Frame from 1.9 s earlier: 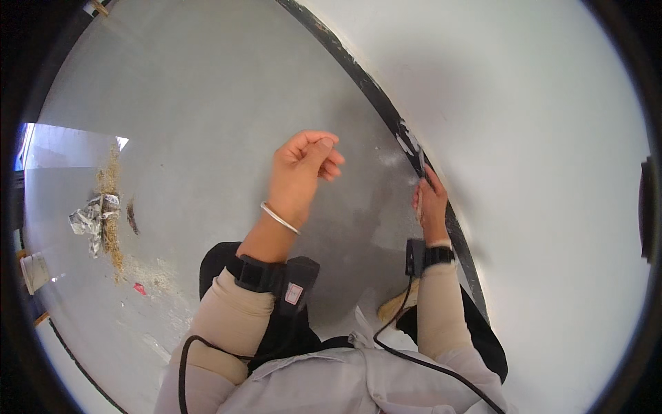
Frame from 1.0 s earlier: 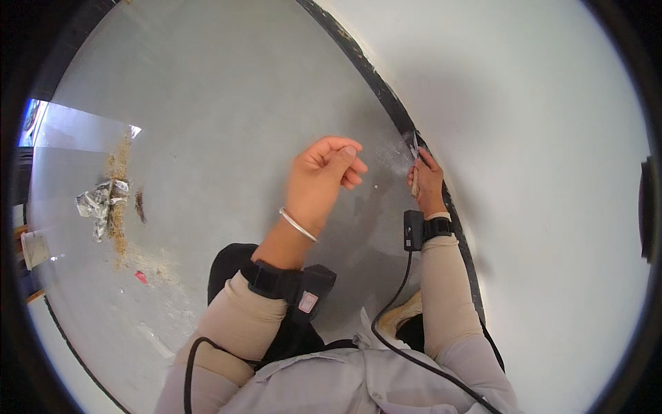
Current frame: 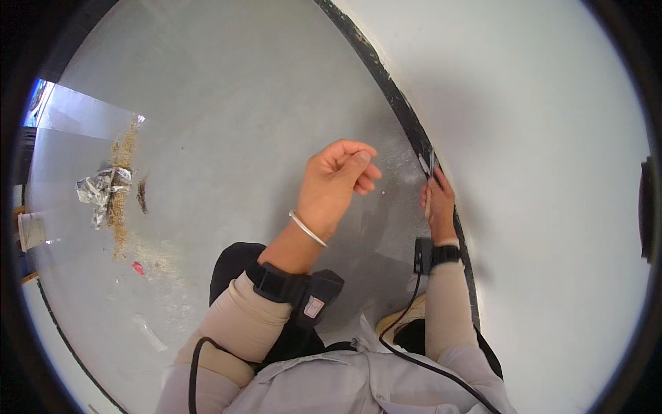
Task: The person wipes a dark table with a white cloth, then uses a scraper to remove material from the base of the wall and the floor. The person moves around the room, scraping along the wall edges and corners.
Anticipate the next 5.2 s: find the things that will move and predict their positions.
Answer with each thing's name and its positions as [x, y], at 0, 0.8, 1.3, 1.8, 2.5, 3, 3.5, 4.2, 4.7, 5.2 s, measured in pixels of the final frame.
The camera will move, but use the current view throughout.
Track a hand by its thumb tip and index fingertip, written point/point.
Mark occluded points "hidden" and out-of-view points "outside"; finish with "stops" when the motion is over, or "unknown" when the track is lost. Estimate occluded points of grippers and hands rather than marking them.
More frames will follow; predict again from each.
metal scraper with wooden handle: [430, 179] [434, 179] [437, 191] [437, 190] [433, 192] [429, 189] [428, 183] [421, 174] [430, 184] [429, 178]
left hand: [368, 151]/[376, 155] [358, 147]/[367, 148] [359, 146]/[367, 148] [361, 149]/[370, 149] [359, 142]/[369, 144] [368, 149]/[378, 150] [358, 155]/[369, 155] [355, 152]/[366, 153] [354, 150]/[365, 150] [349, 149]/[360, 149]
right hand: [432, 179]/[434, 166] [433, 181]/[435, 168] [437, 187]/[438, 176] [437, 187]/[438, 177] [431, 192]/[433, 181] [428, 190]/[430, 178] [429, 183]/[432, 172] [420, 176]/[423, 165] [427, 183]/[430, 172] [427, 180]/[430, 170]

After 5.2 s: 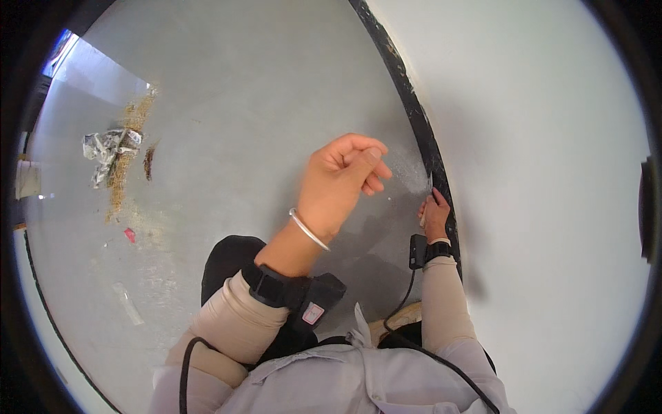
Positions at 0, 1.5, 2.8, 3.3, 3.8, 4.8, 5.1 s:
metal scraper with wooden handle: [430, 195] [534, 155] [423, 131] [422, 125] [422, 135] [412, 91] [404, 79]
left hand: [374, 148]/[383, 151] [372, 151]/[378, 152] [207, 156]/[212, 156] [188, 169]/[192, 166] [165, 189]/[170, 185] stops
right hand: [428, 196]/[432, 187] [533, 167]/[526, 141] [425, 132]/[426, 123] [423, 125]/[423, 116] [420, 131]/[422, 122] [409, 93]/[412, 86] [405, 78]/[408, 72]

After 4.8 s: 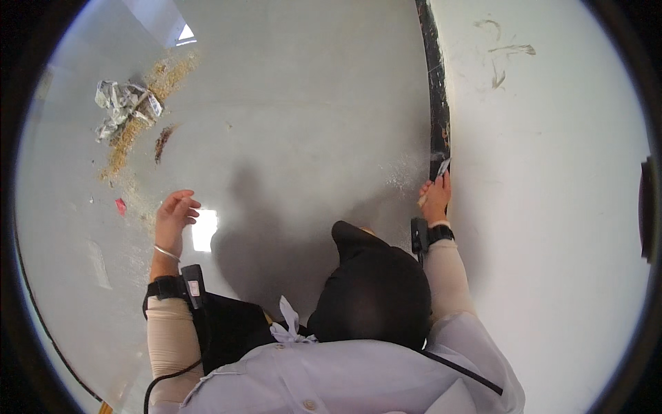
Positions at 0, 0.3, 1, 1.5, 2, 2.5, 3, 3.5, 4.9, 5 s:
metal scraper with wooden handle: [439, 177] [436, 162] [437, 125] [440, 113] [429, 107] [430, 108] [432, 89] [432, 196] [435, 95] [433, 82]
left hand: [184, 198]/[188, 194] [182, 201]/[187, 197] [186, 202]/[189, 196] [200, 197]/[204, 192] [193, 207]/[196, 202] [199, 214]/[201, 210] [201, 220]/[203, 215] [204, 213]/[208, 206] [164, 193]/[166, 191] [172, 176]/[176, 175]
right hand: [436, 179]/[440, 171] [438, 163]/[442, 156] [437, 124]/[440, 118] [439, 112]/[440, 105] [431, 105]/[434, 97] [429, 102]/[434, 97] [433, 87]/[430, 83] [433, 194]/[431, 192] [437, 91]/[438, 86] [434, 82]/[436, 78]

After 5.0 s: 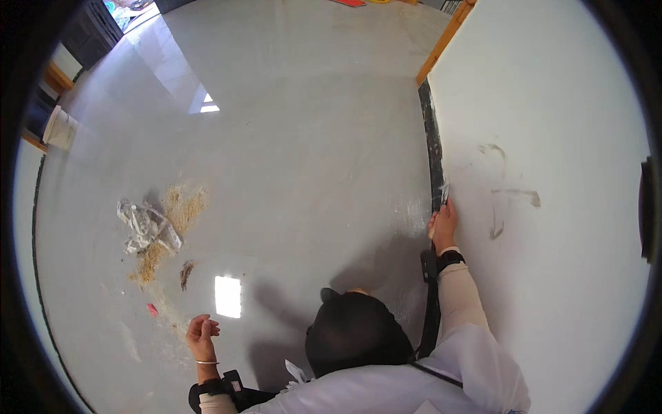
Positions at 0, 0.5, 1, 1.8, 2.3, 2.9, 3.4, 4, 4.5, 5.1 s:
metal scraper with wooden handle: [442, 205] [429, 185] [438, 178] [441, 164] [437, 147] [433, 173] [433, 193] [434, 161] [438, 150] [430, 133]
left hand: [205, 319]/[208, 317] [194, 208]/[199, 206] [199, 75]/[217, 73] [165, 63]/[183, 54] [191, 45]/[208, 38] [389, 44]/[396, 48] [462, 25]/[471, 35] [427, 20]/[435, 26] [421, 29]/[427, 32] [411, 23]/[417, 28]
right hand: [442, 206]/[445, 198] [430, 188]/[432, 181] [438, 180]/[442, 173] [439, 163]/[442, 159] [437, 145]/[439, 141] [434, 171]/[437, 166] [431, 194]/[437, 187] [431, 161]/[437, 160] [436, 148]/[441, 148] [427, 136]/[433, 136]

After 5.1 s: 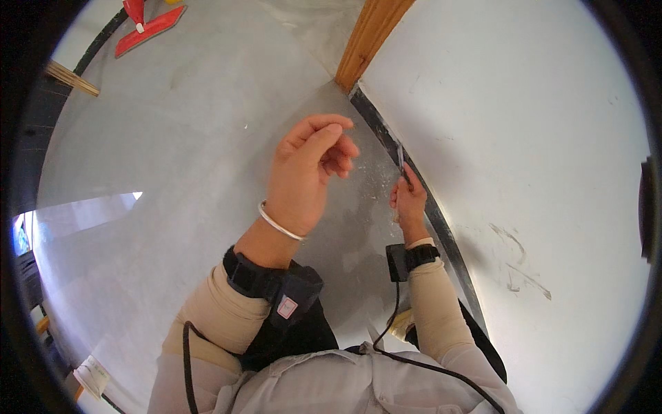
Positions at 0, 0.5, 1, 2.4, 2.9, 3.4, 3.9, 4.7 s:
metal scraper with wooden handle: [401, 172] [402, 166] [403, 168] [415, 211] [450, 279] [452, 274] [428, 264] [487, 382]
left hand: [330, 124]/[345, 123] [323, 123]/[338, 121] [321, 128]/[338, 126] [290, 156]/[307, 150] [344, 156]/[359, 154] [357, 153]/[370, 152] [359, 151]/[369, 150] [430, 271]/[420, 273]
right hand: [402, 183]/[404, 169] [398, 173]/[400, 158] [398, 171]/[400, 156] [412, 217]/[416, 204] [446, 287]/[450, 275] [448, 279]/[450, 268] [426, 273]/[428, 263] [486, 388]/[492, 374]

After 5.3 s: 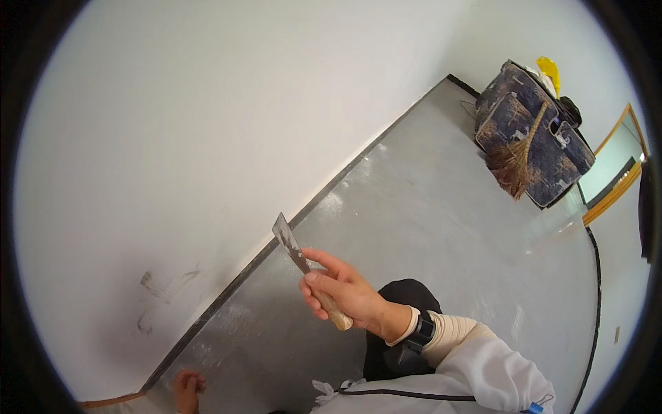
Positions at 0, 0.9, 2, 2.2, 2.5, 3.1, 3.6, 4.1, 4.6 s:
metal scraper with wooden handle: [307, 270] [368, 356] [506, 239] [508, 248] [536, 242] [542, 154] [546, 206] [540, 118] [524, 112]
left hand: [194, 377]/[195, 373] [344, 385]/[346, 385] [487, 222]/[478, 235] [452, 170]/[445, 184] [413, 85]/[407, 96] [491, 97]/[486, 103] [474, 77]/[471, 82] [460, 67]/[459, 71] [462, 63]/[458, 68]
right hand: [310, 277]/[298, 254] [367, 353]/[356, 346] [512, 231]/[492, 234] [512, 251]/[503, 254] [535, 240]/[531, 244] [543, 156]/[540, 156] [543, 200]/[541, 206] [537, 115]/[536, 118] [523, 109]/[521, 114]

